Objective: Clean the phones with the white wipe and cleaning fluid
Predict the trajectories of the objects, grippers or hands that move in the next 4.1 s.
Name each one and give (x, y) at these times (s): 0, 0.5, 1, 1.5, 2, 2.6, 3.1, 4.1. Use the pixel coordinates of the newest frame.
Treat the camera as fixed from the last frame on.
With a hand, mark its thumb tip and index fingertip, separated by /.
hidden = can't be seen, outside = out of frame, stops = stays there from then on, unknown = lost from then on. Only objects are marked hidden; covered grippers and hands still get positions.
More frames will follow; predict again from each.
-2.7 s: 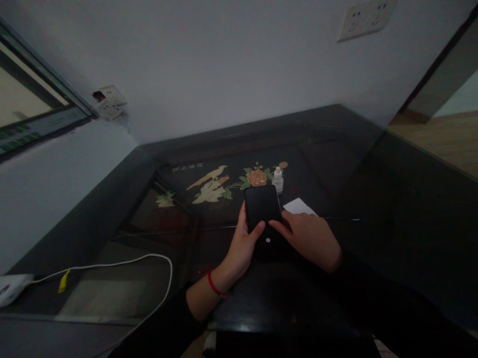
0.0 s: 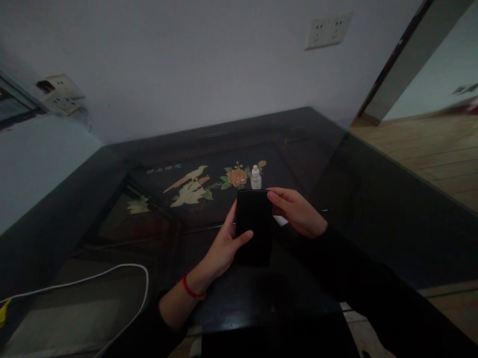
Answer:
black smartphone: (254, 227) (254, 227) (240, 214) (244, 210) stops
white wipe: (281, 220) (281, 220) (281, 220) (281, 220) (273, 212) (269, 210) stops
left hand: (255, 231)/(241, 198) (256, 231)/(242, 198) (237, 210)/(221, 192) (242, 210)/(232, 198) (235, 205)/(222, 191) (236, 208)/(230, 194) (236, 207)/(229, 194) (227, 207)/(227, 206)
right hand: (263, 194)/(255, 197) (262, 196)/(259, 198) (246, 221)/(247, 202) (251, 212)/(249, 200) (266, 198)/(266, 192) (266, 197)/(269, 193) (257, 185)/(259, 179) (273, 219)/(264, 206)

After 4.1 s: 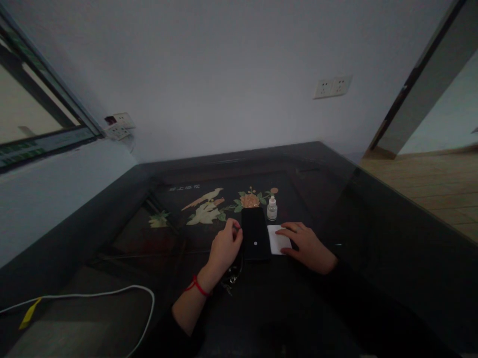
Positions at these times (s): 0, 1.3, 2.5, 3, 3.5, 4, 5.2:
left hand: (240, 231)/(240, 230) (245, 231)/(243, 218) (247, 240)/(239, 215) (247, 245)/(246, 217) (243, 237)/(248, 219) (241, 221)/(246, 211) (241, 232)/(241, 217)
right hand: (285, 249)/(276, 234) (282, 227)/(276, 223) (271, 235)/(266, 226) stops

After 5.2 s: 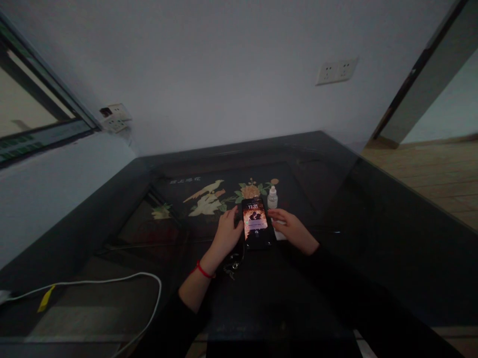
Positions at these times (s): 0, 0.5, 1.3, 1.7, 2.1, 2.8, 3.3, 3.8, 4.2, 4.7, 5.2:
black smartphone: (256, 223) (253, 219) (259, 227) (253, 214) (250, 219) (248, 219) (251, 224) (253, 223) (252, 225) (252, 231) (252, 211)
left hand: (242, 221)/(242, 207) (245, 218)/(242, 210) (254, 224)/(253, 216) (233, 211)/(232, 209) (228, 208)/(228, 206) (220, 207)/(224, 210) (223, 204)/(226, 210) (228, 207)/(229, 212) (227, 207)/(228, 213) (227, 208)/(228, 215) (232, 210)/(228, 203)
right hand: (272, 223)/(265, 213) (272, 218)/(266, 211) (278, 213)/(274, 210) (281, 214)/(275, 208) (283, 235)/(273, 220) (283, 237)/(269, 221) (285, 240)/(270, 226) (286, 233)/(272, 223) (285, 233)/(272, 225) (282, 239)/(271, 234) (283, 211)/(278, 199)

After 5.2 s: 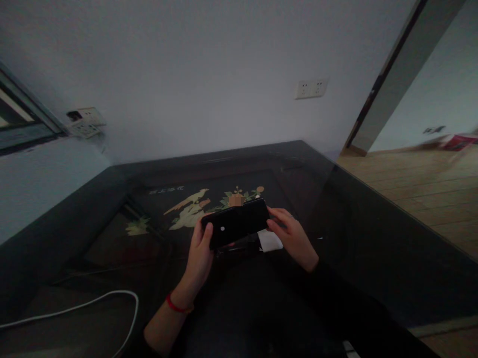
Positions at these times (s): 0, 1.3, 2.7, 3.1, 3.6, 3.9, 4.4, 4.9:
black smartphone: (236, 223) (253, 252) (259, 250) (239, 246) (249, 233) (249, 242) (245, 242) (241, 244)
black phone case: hidden (250, 250) (251, 235) (225, 231) (222, 244) (216, 241) (215, 245) (212, 239)
left hand: (215, 222)/(211, 215) (235, 258)/(245, 229) (230, 265)/(231, 238) (225, 238)/(222, 218) (218, 229)/(215, 212) (214, 233)/(207, 210) (207, 236)/(208, 220) (205, 237)/(209, 219)
right hand: (267, 221)/(262, 208) (270, 228)/(271, 222) (272, 240)/(271, 231) (251, 241)/(254, 218) (263, 216)/(267, 193) (257, 223)/(255, 207) (253, 225)/(253, 212) (243, 233)/(247, 223)

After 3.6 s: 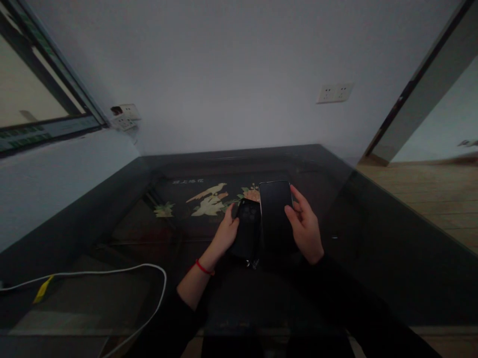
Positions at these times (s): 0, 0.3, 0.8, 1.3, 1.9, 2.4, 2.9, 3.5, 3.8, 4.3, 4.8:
black smartphone: (277, 216) (270, 229) (264, 231) (260, 232) (265, 235) stops
black phone case: (246, 229) (240, 226) (238, 229) (236, 224) stops
white bottle cap: (277, 194) (277, 194) (277, 194) (277, 194) (277, 194) (275, 193) (272, 189) (275, 188) (277, 187) (298, 205) (299, 203)
left hand: (238, 218)/(235, 203) (233, 222)/(227, 201) (226, 224)/(228, 211) (225, 225)/(228, 209) (224, 226)/(226, 211) (275, 204)/(269, 198) (275, 202)/(269, 199) (277, 202)/(270, 199) (277, 202)/(271, 198) (274, 199)/(270, 192) (274, 199)/(269, 193)
right hand: (284, 207)/(288, 188) (275, 216)/(273, 202) (269, 219)/(269, 207) (259, 225)/(263, 218) (259, 223)/(263, 215) (272, 195)/(275, 189) (268, 192)/(268, 187) (271, 188)/(273, 185) (273, 187)/(275, 188) (297, 200)/(299, 203) (299, 200)/(299, 202)

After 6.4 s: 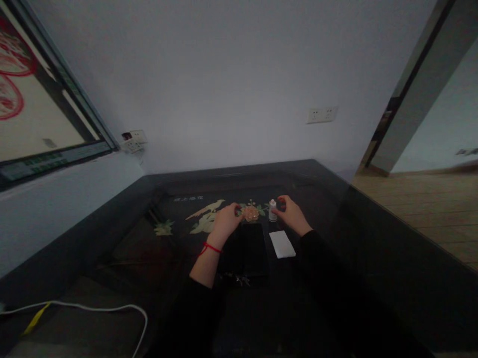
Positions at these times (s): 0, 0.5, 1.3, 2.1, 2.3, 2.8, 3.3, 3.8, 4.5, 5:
black phone case: (232, 250) (232, 250) (229, 248) (224, 240) (233, 236) (254, 241) (249, 239) (259, 253) (262, 260) (262, 258)
white wipe: (282, 244) (279, 244) (277, 242) (276, 237) (276, 235) (278, 237) (272, 239) (283, 222) (264, 239) (270, 237)
left hand: (243, 215)/(239, 210) (224, 242)/(220, 236) (219, 240)/(219, 236) (215, 232)/(218, 229) (223, 229)/(226, 225) (252, 241)/(256, 233) (246, 242)/(243, 232) (257, 251)/(263, 242) (253, 251)/(275, 264) (250, 247)/(273, 253)
right hand: (274, 207)/(276, 201) (279, 248)/(287, 243) (282, 218)/(283, 212) (277, 236)/(279, 231) (275, 232)/(276, 228) (278, 241)/(273, 229) (269, 244)/(267, 234) (283, 225)/(279, 216) (274, 244)/(255, 236) (277, 238)/(260, 229)

